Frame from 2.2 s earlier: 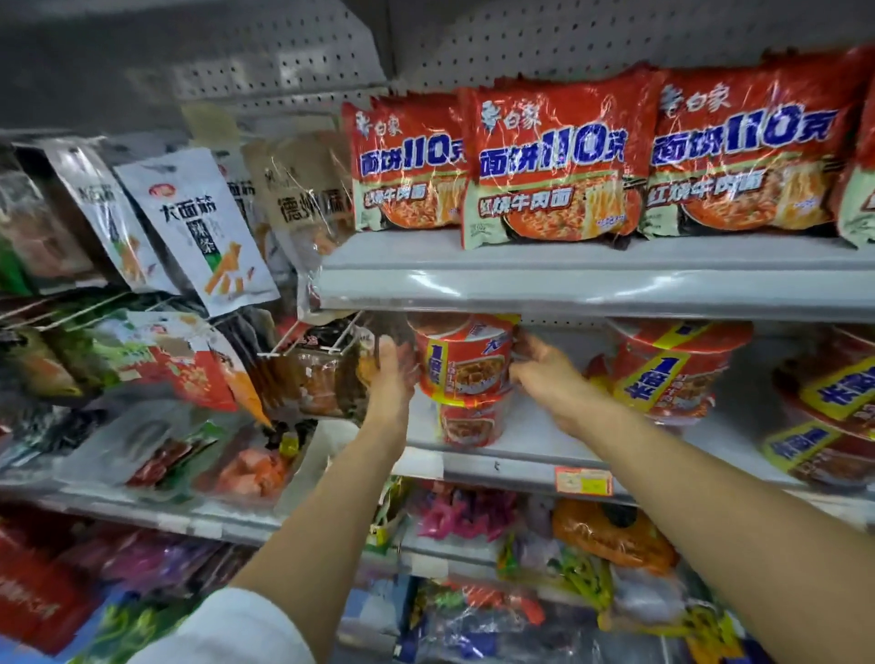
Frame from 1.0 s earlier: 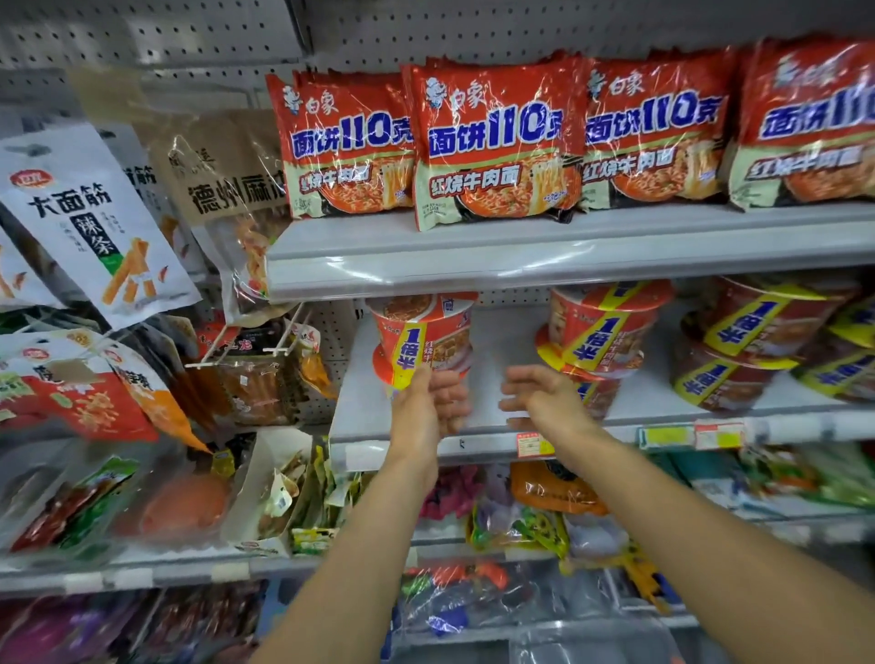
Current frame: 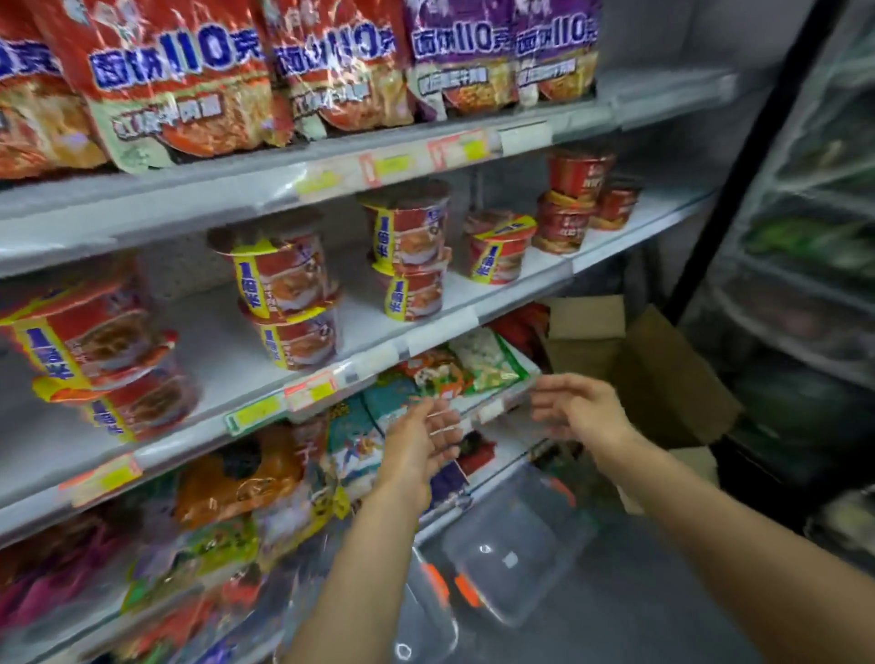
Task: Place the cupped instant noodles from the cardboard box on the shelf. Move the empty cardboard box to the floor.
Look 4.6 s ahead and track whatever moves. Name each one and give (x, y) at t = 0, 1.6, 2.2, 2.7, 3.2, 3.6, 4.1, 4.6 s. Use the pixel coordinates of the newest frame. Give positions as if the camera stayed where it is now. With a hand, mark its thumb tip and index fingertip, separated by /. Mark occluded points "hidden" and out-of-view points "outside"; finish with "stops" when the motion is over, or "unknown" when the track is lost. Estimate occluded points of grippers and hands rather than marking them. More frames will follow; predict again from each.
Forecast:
open brown cardboard box: (643, 390) (624, 386) (640, 393) (720, 438) (735, 516) (686, 634) outside outside
left hand: (431, 402)/(450, 408) (579, 397)/(567, 407) (603, 400)/(598, 413) (657, 427)/(646, 440) (688, 564)/(674, 576) outside outside unknown
right hand: (551, 409)/(536, 390) (709, 380)/(720, 370) (711, 381)/(719, 390) (775, 363)/(778, 371) (755, 410)/(758, 412) (661, 478)/(670, 477) (424, 580)/(444, 572) outside

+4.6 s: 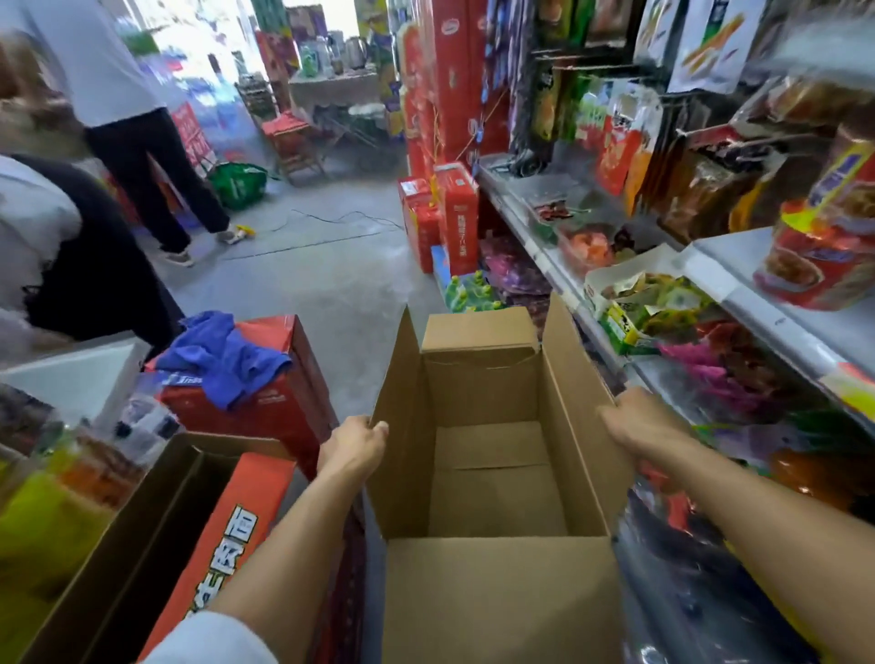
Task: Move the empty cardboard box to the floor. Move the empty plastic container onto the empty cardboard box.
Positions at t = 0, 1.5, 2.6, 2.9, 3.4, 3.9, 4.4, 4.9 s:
open brown cardboard box: (492, 463) (345, 199) (341, 188) (347, 201) stops
left hand: (380, 418)/(376, 429) (290, 185)/(288, 199) (310, 184)/(312, 190) (320, 207)/(322, 210) (326, 214)/(322, 219) (321, 177)/(319, 184) (335, 111)/(338, 111) (404, 101)/(413, 107)
right hand: (607, 409)/(622, 420) (379, 161)/(385, 166) (369, 174)/(370, 178) (375, 193)/(377, 196) (374, 199)/(376, 203) (365, 167)/(364, 168) (373, 118)/(370, 111) (426, 115)/(428, 110)

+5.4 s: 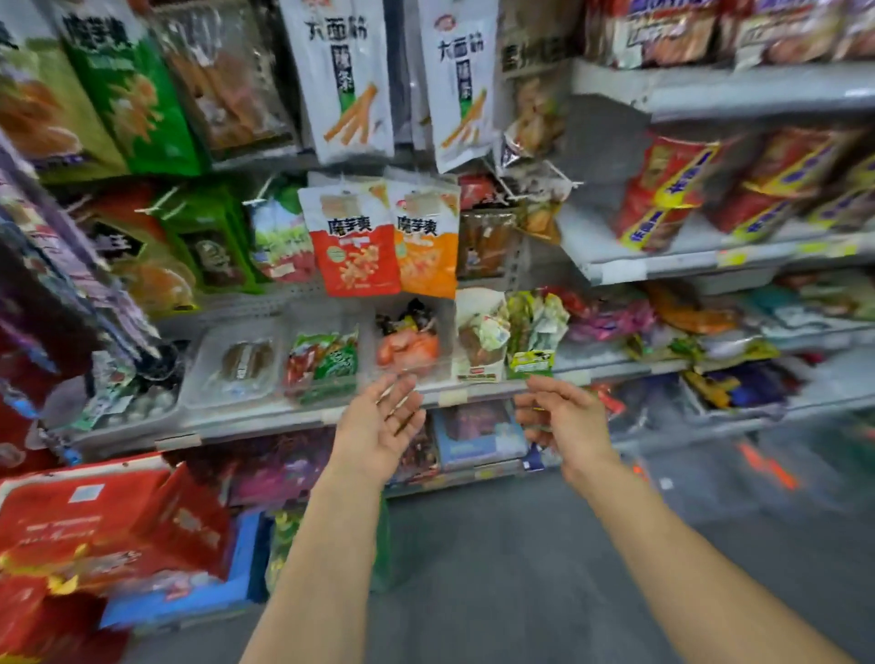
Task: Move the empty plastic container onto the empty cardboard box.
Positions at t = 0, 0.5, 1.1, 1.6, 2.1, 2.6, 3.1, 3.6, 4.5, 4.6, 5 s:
clear plastic container with orange latches: (694, 482) (694, 482) (694, 482) (694, 482) (705, 476) (732, 474) (837, 465) outside (842, 463) stops
left hand: (392, 383)/(402, 377) (632, 340)/(642, 340) (731, 381)/(739, 385) (676, 442)/(674, 446) (652, 454)/(653, 451) (711, 426)/(711, 425) (823, 405)/(819, 406) (840, 406)/(825, 401) (781, 427)/(779, 421) (777, 432)/(774, 425) (786, 438)/(774, 433)
right hand: (536, 399)/(524, 384) (722, 390)/(717, 377) (800, 422)/(798, 413) (743, 485)/(749, 487) (725, 507)/(731, 507) (786, 495)/(795, 496) outside outside outside outside outside

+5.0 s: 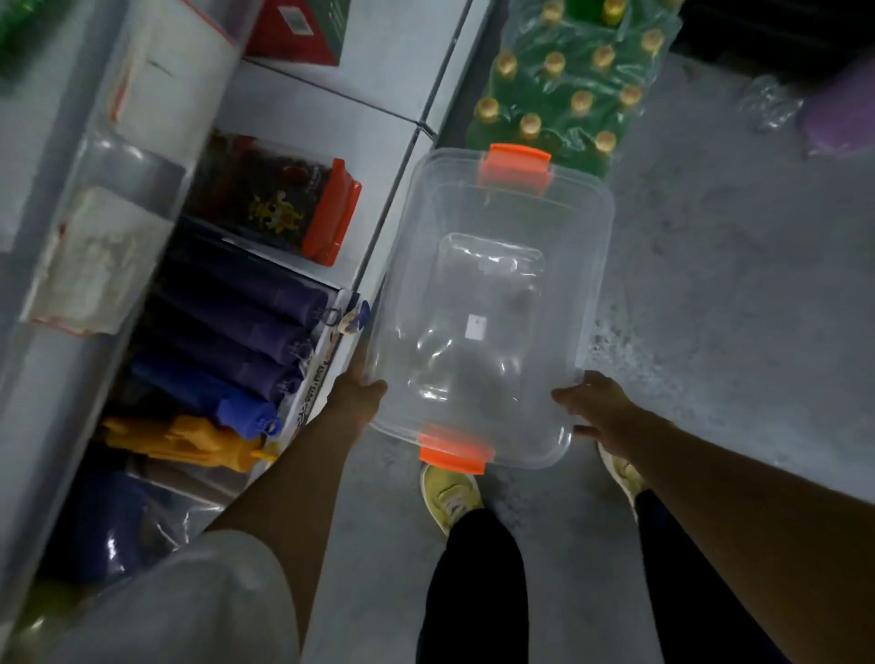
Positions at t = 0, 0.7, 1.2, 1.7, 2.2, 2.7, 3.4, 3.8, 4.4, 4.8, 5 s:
clear plastic container with orange latches: (485, 308) (572, 373) (643, 630) hidden hidden hidden hidden hidden hidden hidden hidden
clear plastic container with orange latches: (484, 316) (591, 416) outside hidden hidden hidden hidden hidden hidden hidden hidden
left hand: (381, 385)/(368, 359) (426, 427)/(421, 438) unknown
right hand: (550, 396)/(560, 380) (754, 269)/(706, 211) outside unknown

